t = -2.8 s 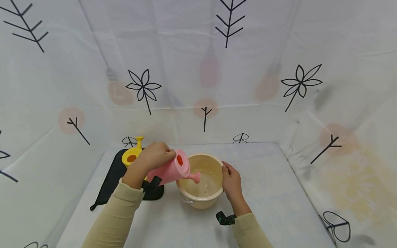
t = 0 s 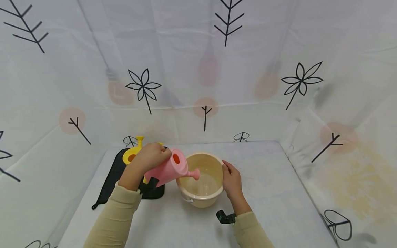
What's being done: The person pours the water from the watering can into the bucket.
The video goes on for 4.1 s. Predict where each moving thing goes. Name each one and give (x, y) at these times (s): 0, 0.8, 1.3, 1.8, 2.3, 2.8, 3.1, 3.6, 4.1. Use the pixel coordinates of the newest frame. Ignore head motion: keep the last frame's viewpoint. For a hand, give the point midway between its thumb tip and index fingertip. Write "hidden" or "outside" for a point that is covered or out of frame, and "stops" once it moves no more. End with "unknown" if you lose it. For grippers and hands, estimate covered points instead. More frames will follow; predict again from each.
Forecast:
pink watering can: (167, 169) (166, 169) (162, 171) (158, 175) (156, 179) (155, 183) (152, 186) (146, 188) (130, 188)
left hand: (173, 159) (173, 160) (162, 164) (154, 170) (150, 176) (147, 183) (145, 185) (139, 186) (121, 189)

